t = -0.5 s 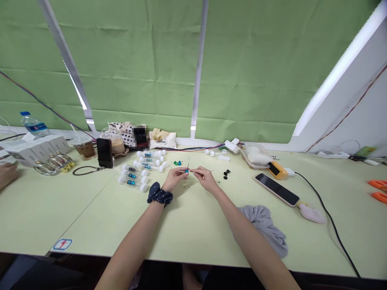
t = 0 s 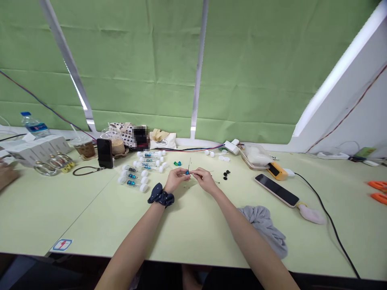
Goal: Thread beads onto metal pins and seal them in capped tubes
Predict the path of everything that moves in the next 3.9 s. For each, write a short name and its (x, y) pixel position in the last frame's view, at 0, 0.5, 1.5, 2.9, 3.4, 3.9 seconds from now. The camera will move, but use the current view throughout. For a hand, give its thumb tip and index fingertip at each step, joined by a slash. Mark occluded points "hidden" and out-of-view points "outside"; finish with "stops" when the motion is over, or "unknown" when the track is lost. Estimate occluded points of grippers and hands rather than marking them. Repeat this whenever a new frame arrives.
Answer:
right hand: (194, 175)/(189, 173) (195, 174)/(191, 174) (197, 173)/(196, 175) (197, 172)/(196, 179) stops

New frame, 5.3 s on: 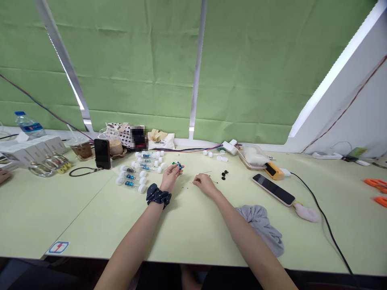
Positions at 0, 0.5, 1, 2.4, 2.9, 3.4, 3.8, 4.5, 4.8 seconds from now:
blue glass bead: (180, 168) (180, 167) (177, 164) (177, 165) (177, 164) (188, 169) (189, 171) stops
black bead: (223, 174) (223, 174) (223, 174) (223, 174) (208, 167) (198, 170) (196, 172) stops
left hand: (180, 166)/(181, 165) (178, 167)/(178, 164) (176, 165)/(176, 163) (175, 166)/(174, 165) (176, 166)/(175, 165) (188, 173)/(187, 169) (190, 175)/(189, 172) stops
right hand: (194, 182)/(194, 184) (194, 182)/(194, 184) (194, 183)/(194, 184) (222, 178)/(225, 180) (207, 168)/(211, 169) (197, 174)/(193, 171) (196, 176)/(195, 173) (196, 173)/(196, 171) (197, 170)/(197, 172)

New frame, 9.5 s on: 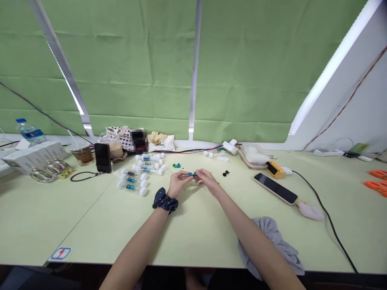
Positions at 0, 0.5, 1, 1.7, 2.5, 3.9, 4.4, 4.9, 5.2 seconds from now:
blue glass bead: (190, 174) (190, 173) (192, 174) (191, 175) (192, 175) (192, 175) (189, 178) (199, 176) (199, 175)
thin metal pin: (193, 175) (193, 173) (194, 174) (193, 175) (194, 175) (194, 176) (191, 176) (202, 173) (202, 173)
left hand: (193, 178)/(191, 175) (192, 177)/(190, 173) (192, 178)/(190, 174) (193, 178)/(191, 174) (193, 178)/(191, 174) (193, 178)/(192, 175) (191, 180)/(192, 178) (174, 175)/(182, 167) (173, 179)/(181, 175)
right hand: (197, 172)/(196, 175) (198, 172)/(196, 171) (199, 170)/(198, 177) (197, 173)/(197, 177) (197, 174)/(198, 170) (197, 172)/(194, 174) (193, 175)/(196, 166) (207, 166)/(203, 168) (210, 164)/(205, 167)

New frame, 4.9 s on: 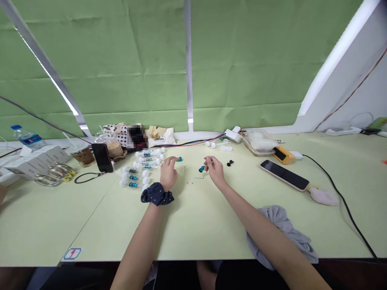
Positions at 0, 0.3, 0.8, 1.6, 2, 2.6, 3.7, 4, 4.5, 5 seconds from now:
blue glass bead: (201, 169) (201, 168) (196, 167) (177, 166) (180, 169) (189, 172) (179, 167) (185, 169) (187, 173) (186, 175)
thin metal pin: (204, 166) (204, 165) (200, 164) (180, 162) (184, 165) (194, 168) hidden hidden hidden hidden
clear tube with white end: hidden hidden (190, 171) (178, 164) (182, 167) (191, 170) (181, 165) (187, 167) (190, 171) (190, 172)
white tube cap: (223, 148) (223, 148) (223, 148) (223, 148) (223, 148) (223, 148) (208, 154) (199, 160) (198, 165) (196, 167)
left hand: (175, 170)/(182, 160) (174, 174)/(182, 169) (193, 172)/(195, 163) (182, 164)/(179, 156) (186, 168)/(184, 160) (195, 173)/(194, 164) (185, 167)/(183, 160) (190, 170)/(189, 162) (193, 173)/(194, 167) (192, 174)/(193, 168)
right hand: (208, 158)/(204, 160) (211, 156)/(206, 159) (210, 155)/(204, 159) (199, 173)/(201, 173) (203, 172)/(202, 173) (200, 164)/(200, 165) (206, 158)/(208, 151) (199, 164)/(196, 158) (197, 171)/(194, 165) (196, 172)/(191, 166)

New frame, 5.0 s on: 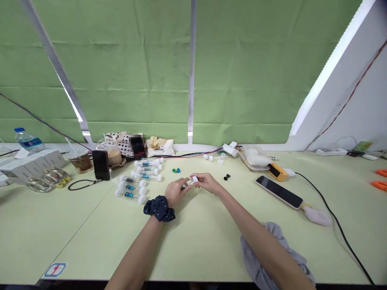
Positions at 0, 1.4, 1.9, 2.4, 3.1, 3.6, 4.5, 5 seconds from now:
blue glass bead: (184, 187) (151, 178) hidden hidden (139, 197) stops
clear tube with white end: (188, 184) (154, 177) (147, 187) (140, 197) stops
white tube cap: (195, 180) (162, 178) (160, 185) (156, 196) stops
blue glass bead: (178, 171) (178, 171) (178, 171) (178, 171) (182, 176) (185, 182) (186, 189) (187, 189)
clear tube with white end: (216, 158) (216, 158) (214, 156) (210, 157) (208, 171) stops
left hand: (190, 186)/(191, 180) (147, 169)/(153, 163) (173, 174)/(177, 171) (172, 165)/(176, 163) (179, 172)/(183, 170) (187, 183)/(186, 183) (190, 192)/(190, 191) (191, 192)/(191, 189)
right hand: (194, 184)/(190, 178) (211, 169)/(210, 169) (211, 160)/(215, 154) (208, 161)/(206, 157) (211, 178)/(209, 177) (214, 179)/(210, 176) (195, 181)/(192, 182) (194, 182)/(189, 184)

